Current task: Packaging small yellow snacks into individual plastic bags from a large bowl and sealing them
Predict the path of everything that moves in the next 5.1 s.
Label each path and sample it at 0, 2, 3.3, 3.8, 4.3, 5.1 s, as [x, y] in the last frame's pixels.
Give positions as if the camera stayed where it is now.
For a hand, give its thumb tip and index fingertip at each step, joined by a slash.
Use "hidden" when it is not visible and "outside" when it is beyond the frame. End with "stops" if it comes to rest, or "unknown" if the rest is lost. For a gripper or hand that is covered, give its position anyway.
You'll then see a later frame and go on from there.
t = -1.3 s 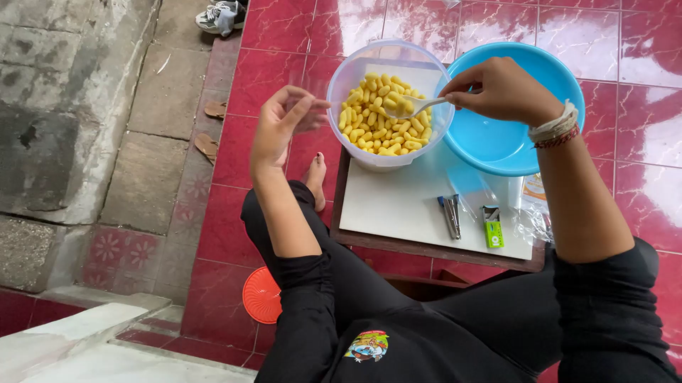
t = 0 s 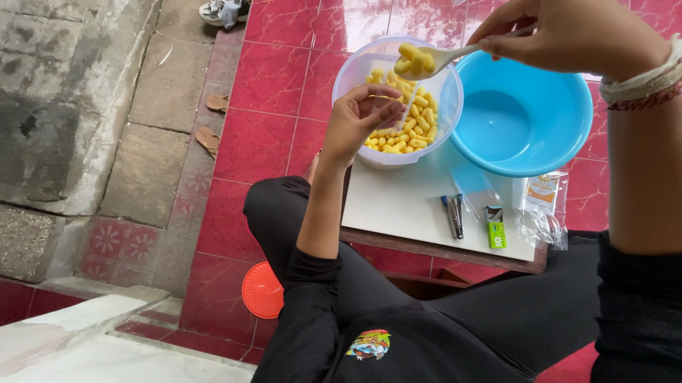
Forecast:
white plastic spoon: [442, 57] [436, 50] [398, 95] [383, 122] [380, 135] [393, 119]
small clear plastic snack bag: [394, 104] [399, 100] [323, 96] [327, 94] [339, 94] [321, 84]
left hand: [398, 108]/[397, 96] [399, 109]/[396, 94] [330, 95]/[329, 90] [334, 94]/[333, 86] [344, 96]/[343, 88] [321, 86]/[326, 79]
right hand: [483, 48]/[478, 44] [484, 29]/[471, 23] [426, 92]/[423, 99] [399, 117]/[396, 114] [398, 127]/[393, 126] [419, 110]/[411, 111]

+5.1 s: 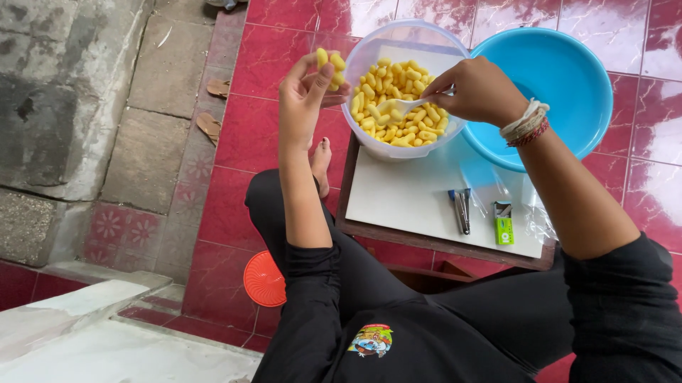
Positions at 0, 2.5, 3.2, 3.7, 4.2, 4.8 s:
white plastic spoon: [405, 106] [453, 40] [443, 61] stops
small clear plastic snack bag: [331, 67] [405, 75] [413, 67] [432, 61] [432, 66] [426, 83]
left hand: [331, 69]/[336, 62] [415, 96]/[408, 64] [403, 87]/[408, 57] [334, 68]/[316, 59] [334, 69]/[323, 56] [433, 99]/[425, 67]
right hand: [432, 98]/[424, 98] [487, 42]/[486, 37] [429, 71]/[432, 55] [442, 64]/[459, 60] [440, 72]/[457, 68] [437, 87]/[452, 77]

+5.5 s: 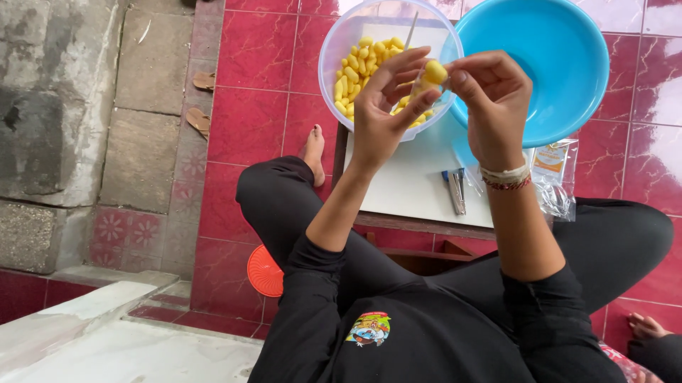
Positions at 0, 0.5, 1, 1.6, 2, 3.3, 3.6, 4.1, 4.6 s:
small clear plastic snack bag: [430, 79] [441, 103] [452, 118] [499, 155] [467, 180] [458, 186] [459, 185] [463, 176] [462, 172]
left hand: [434, 95]/[424, 54] [439, 94]/[441, 86] [462, 109]/[458, 96] [513, 147]/[506, 116] [464, 165]/[469, 152] [455, 164]/[460, 162] [456, 171]/[461, 160] [456, 160]/[459, 159] [448, 162]/[456, 156]
right hand: [452, 72]/[458, 69] [456, 91]/[458, 79] [471, 94]/[483, 97] [515, 136]/[529, 130] [480, 166]/[487, 155] [471, 174]/[471, 167] [469, 178]/[471, 164] [471, 166]/[472, 154] [476, 166]/[473, 159]

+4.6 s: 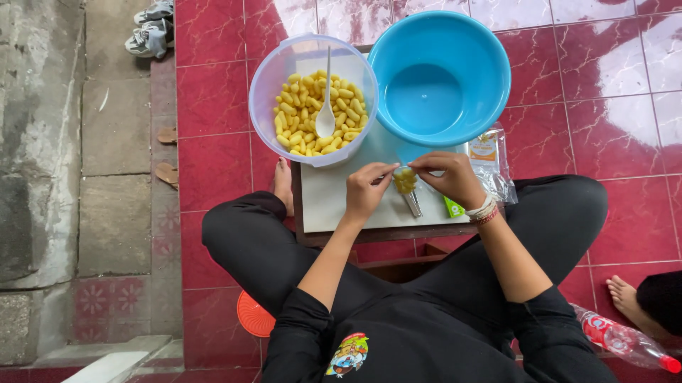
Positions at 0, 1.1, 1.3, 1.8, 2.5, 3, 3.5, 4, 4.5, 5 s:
small clear plastic snack bag: [405, 179] [405, 184] [406, 182] [406, 183] [409, 182] [406, 188] [410, 197] [407, 196] [415, 201] [398, 196]
left hand: [392, 171]/[397, 164] [393, 177]/[400, 174] [394, 177]/[401, 173] [395, 177]/[400, 171] [390, 169]/[401, 165] [406, 176]/[405, 175] [410, 187]/[409, 182] [406, 183]/[404, 184] [409, 192]/[411, 188] [401, 180]/[407, 176]
right hand: [416, 171]/[410, 165] [419, 175]/[410, 176] [419, 177]/[410, 175] [410, 175]/[408, 170] [408, 176]/[408, 165] [405, 180]/[403, 168] [409, 189]/[406, 180] [411, 187]/[411, 185] [424, 196]/[426, 194] [414, 196]/[415, 195]

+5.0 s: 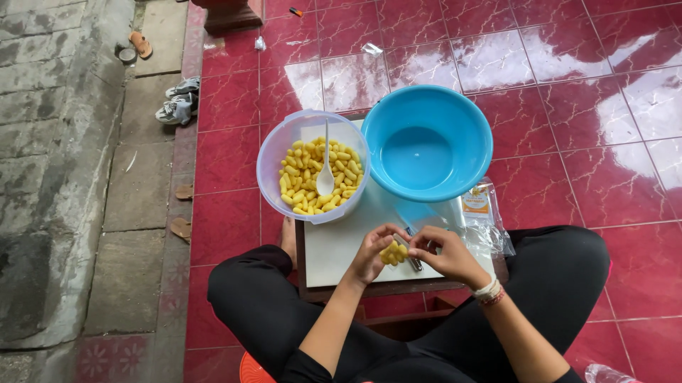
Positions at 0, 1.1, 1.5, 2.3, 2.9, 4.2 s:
small clear plastic snack bag: [393, 252] [388, 234] [388, 235] [392, 228] stops
left hand: [395, 237]/[402, 232] [407, 246]/[393, 217] [406, 247]/[390, 215] [401, 246]/[388, 214] [399, 246]/[389, 212] [411, 240]/[399, 208]
right hand: [408, 252]/[409, 251] [404, 233]/[405, 227] [406, 232]/[406, 231] [409, 226]/[410, 228] [410, 226]/[410, 226] [397, 250]/[412, 237]

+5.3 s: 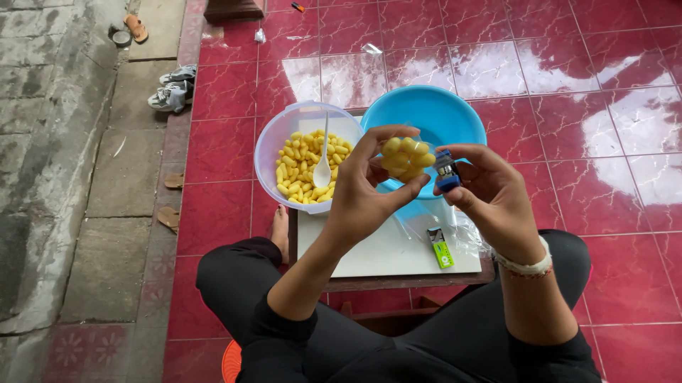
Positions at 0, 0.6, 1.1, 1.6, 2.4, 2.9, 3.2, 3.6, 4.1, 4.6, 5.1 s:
small clear plastic snack bag: [406, 157] [423, 169] [426, 148] [430, 158] [429, 175] [397, 136] [411, 138] [429, 164] [418, 187] stops
blue and silver stapler: [447, 172] [455, 178] [447, 169] [436, 182] [433, 184] [429, 177] [385, 238] [384, 244] [393, 249] stops
left hand: [428, 182]/[412, 130] [436, 185]/[432, 143] [421, 177]/[414, 138] [421, 175]/[423, 144] [407, 180]/[413, 146] [398, 168]/[388, 131] [404, 163]/[394, 114] [414, 175]/[416, 140] [420, 178]/[428, 161] [395, 194]/[399, 187] [405, 205]/[404, 196]
right hand: [446, 195]/[444, 150] [450, 185]/[450, 162] [456, 181]/[447, 150] [442, 192]/[435, 162] [432, 187]/[426, 176] [443, 163]/[422, 152] [380, 248]/[374, 223] [384, 250]/[376, 231] [391, 234]/[391, 220] [397, 219]/[399, 218] [408, 220]/[406, 212]

